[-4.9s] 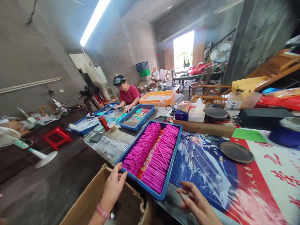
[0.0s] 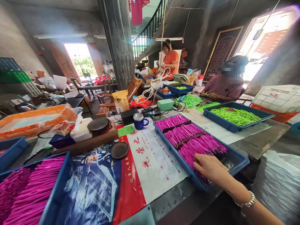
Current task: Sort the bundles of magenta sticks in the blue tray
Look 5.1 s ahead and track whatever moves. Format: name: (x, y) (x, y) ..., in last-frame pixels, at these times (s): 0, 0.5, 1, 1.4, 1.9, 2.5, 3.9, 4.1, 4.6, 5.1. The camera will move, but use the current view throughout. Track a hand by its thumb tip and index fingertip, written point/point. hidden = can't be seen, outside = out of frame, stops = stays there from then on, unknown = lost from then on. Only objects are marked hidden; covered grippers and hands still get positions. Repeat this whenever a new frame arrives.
right hand: (195, 160)/(197, 165) (212, 167)/(213, 170) (204, 169)/(210, 176) (202, 171)/(206, 174) (197, 172)/(202, 172) (197, 169)/(200, 169) (200, 138)/(204, 138) (203, 136)/(206, 138) (201, 165)/(205, 170) (195, 163)/(199, 165)

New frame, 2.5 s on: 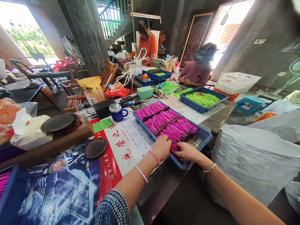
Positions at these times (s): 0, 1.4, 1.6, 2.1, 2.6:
right hand: (175, 152)/(178, 152) (177, 124)/(180, 123) (179, 121)/(182, 123) (178, 148)/(181, 151) (174, 147)/(177, 148)

